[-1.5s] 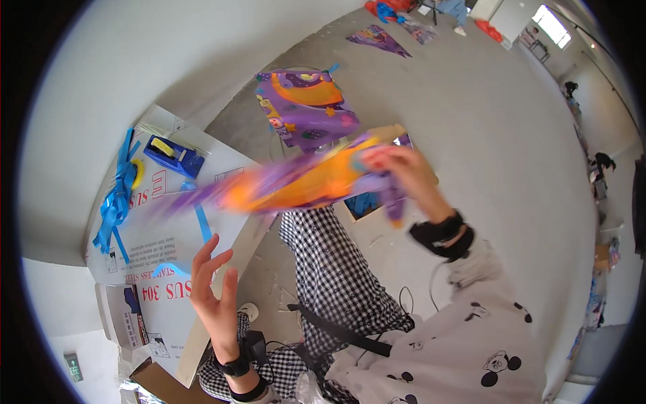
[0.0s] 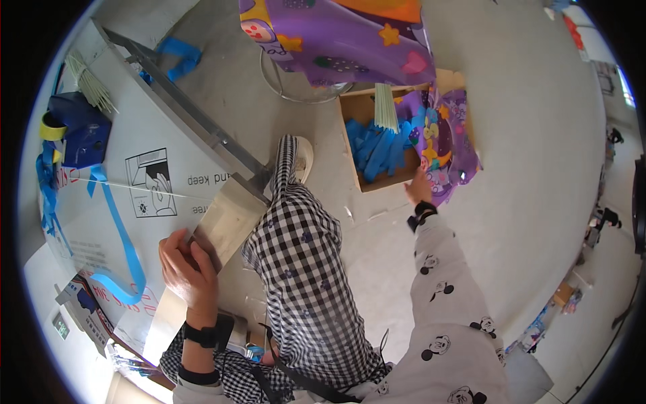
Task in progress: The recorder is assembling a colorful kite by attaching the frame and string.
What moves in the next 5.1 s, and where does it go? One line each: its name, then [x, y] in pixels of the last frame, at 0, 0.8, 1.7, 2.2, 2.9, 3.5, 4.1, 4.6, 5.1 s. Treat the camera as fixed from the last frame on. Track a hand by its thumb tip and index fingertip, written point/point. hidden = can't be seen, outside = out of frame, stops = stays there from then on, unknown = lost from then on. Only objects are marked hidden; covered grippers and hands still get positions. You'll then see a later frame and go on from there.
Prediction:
purple cartoon kite sail: [343, 35] [343, 35] [343, 35] [360, 7] [353, 6] [370, 8] outside hidden [162, 369]
left hand: [192, 242]/[183, 231] [215, 353]/[202, 346] [232, 352]/[229, 344] [238, 359]/[235, 351] [243, 358]/[241, 352] [241, 358]/[240, 353] [238, 360]/[236, 356] [167, 396]/[156, 353] [216, 381]/[223, 379]
right hand: [402, 183]/[420, 164] [290, 87]/[277, 52] [293, 54]/[294, 35] [413, 82]/[413, 81] [432, 61]/[428, 62] [479, 54]/[470, 49] [545, 50]/[530, 28] outside [235, 375]/[216, 357]

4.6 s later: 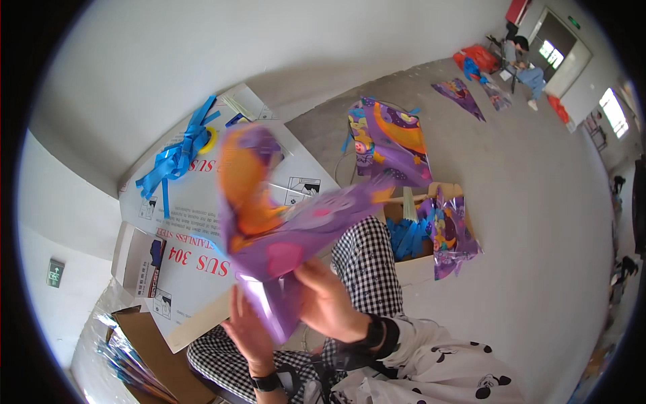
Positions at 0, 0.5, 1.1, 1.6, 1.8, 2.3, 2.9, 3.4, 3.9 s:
purple cartoon kite sail: [278, 227] [255, 282] [251, 306] [238, 305] [232, 301] [237, 300] [240, 297] [230, 306] [229, 303]
left hand: [224, 320]/[238, 288] [260, 353]/[269, 353] [259, 339]/[263, 346] [245, 337]/[258, 332] [259, 352]/[267, 341] [269, 350]/[263, 345] [271, 346]/[263, 344] [269, 357]/[257, 354] [276, 358]/[260, 355]
right hand: [304, 260]/[280, 242] [317, 293]/[307, 281] [284, 370]/[284, 362] [282, 355]/[270, 354] [276, 341]/[266, 340] [279, 351]/[257, 348] [277, 352]/[255, 339] [266, 356]/[263, 351] [268, 356]/[266, 354]

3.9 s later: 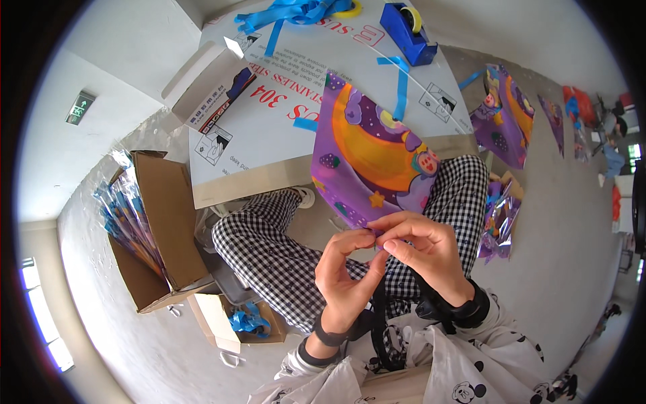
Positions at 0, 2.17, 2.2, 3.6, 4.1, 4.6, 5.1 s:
purple cartoon kite sail: [371, 157] [367, 161] [367, 161] [363, 161] [364, 164] [356, 169] [357, 160]
left hand: [382, 251]/[368, 240] [367, 250]/[367, 244] [366, 250]/[366, 244] [381, 257]/[369, 245] [351, 237]/[344, 227] [325, 241]/[274, 216] [366, 240]/[346, 227]
right hand: [388, 244]/[381, 241] [378, 253]/[373, 239] [377, 255]/[372, 240] [387, 248]/[382, 243] [385, 253]/[388, 214] [363, 233]/[365, 224] [359, 239]/[373, 233]

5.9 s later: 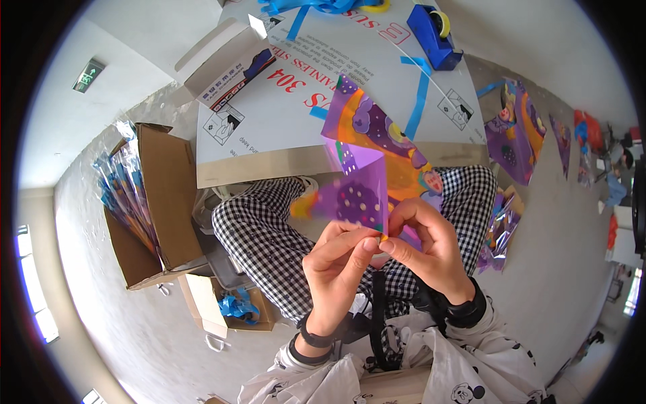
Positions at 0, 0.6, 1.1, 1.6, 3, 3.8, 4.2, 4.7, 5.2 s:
purple cartoon kite sail: [373, 162] [369, 162] [366, 166] [366, 166] [368, 176] [370, 180] [370, 188] [372, 174] [371, 176]
left hand: [373, 244]/[374, 230] [377, 246]/[372, 236] [379, 247]/[378, 239] [380, 249]/[380, 242] [384, 255]/[379, 243] [385, 253]/[376, 239] [384, 255]/[379, 243] [378, 252]/[378, 240] [343, 233]/[334, 222]
right hand: [380, 245]/[387, 227] [382, 249]/[389, 233] [389, 256]/[391, 237] [388, 254]/[394, 237] [387, 271]/[393, 247] [389, 267]/[393, 249] [395, 249]/[399, 241] [396, 242]/[400, 237] [408, 227]/[415, 220]

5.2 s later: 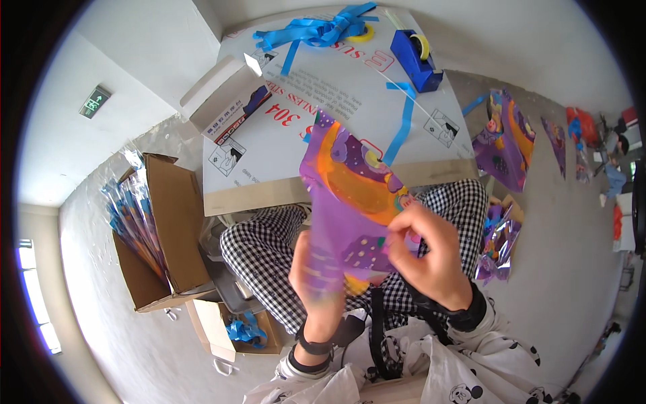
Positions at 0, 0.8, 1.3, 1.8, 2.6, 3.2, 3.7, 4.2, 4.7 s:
purple cartoon kite sail: [353, 197] [352, 171] [336, 141] [368, 133] [357, 145] [352, 142] stops
left hand: [333, 248]/[324, 239] [194, 212]/[197, 207] [195, 227]/[199, 225] [352, 286]/[338, 289] [341, 185]/[345, 174] [342, 185]/[347, 166] [346, 184]/[350, 164] [283, 189]/[279, 170] [339, 187]/[342, 169]
right hand: [389, 239]/[394, 232] [495, 134]/[487, 133] [475, 118]/[474, 121] [398, 43]/[416, 28] [391, 198]/[392, 188] [364, 185]/[367, 162] [352, 187]/[355, 166] [424, 170]/[438, 152] [354, 187]/[348, 168]

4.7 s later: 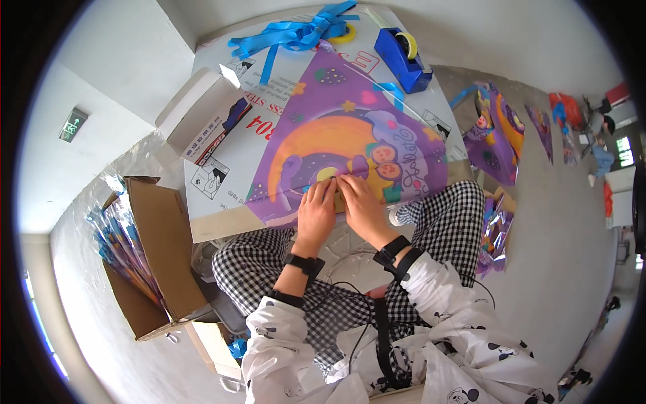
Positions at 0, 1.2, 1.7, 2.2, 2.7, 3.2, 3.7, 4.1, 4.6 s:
thin white kite rod: [407, 107] [407, 107] [399, 101] [440, 95] [334, 174] [337, 175] [337, 176] [344, 176] [328, 179]
left hand: [332, 201]/[334, 181] [273, 211]/[265, 199] [275, 213]/[265, 199] [260, 220]/[253, 211] [245, 211]/[240, 207] [251, 205]/[249, 200] [252, 203]/[250, 200] [249, 204]/[246, 201] [252, 206]/[241, 199]
right hand: [348, 199]/[341, 180] [408, 180]/[436, 151] [452, 142]/[452, 137] [477, 131]/[473, 125] [411, 162]/[406, 158] [401, 163]/[399, 159] [402, 165]/[398, 162] [400, 180]/[399, 171] [353, 178]/[347, 171]

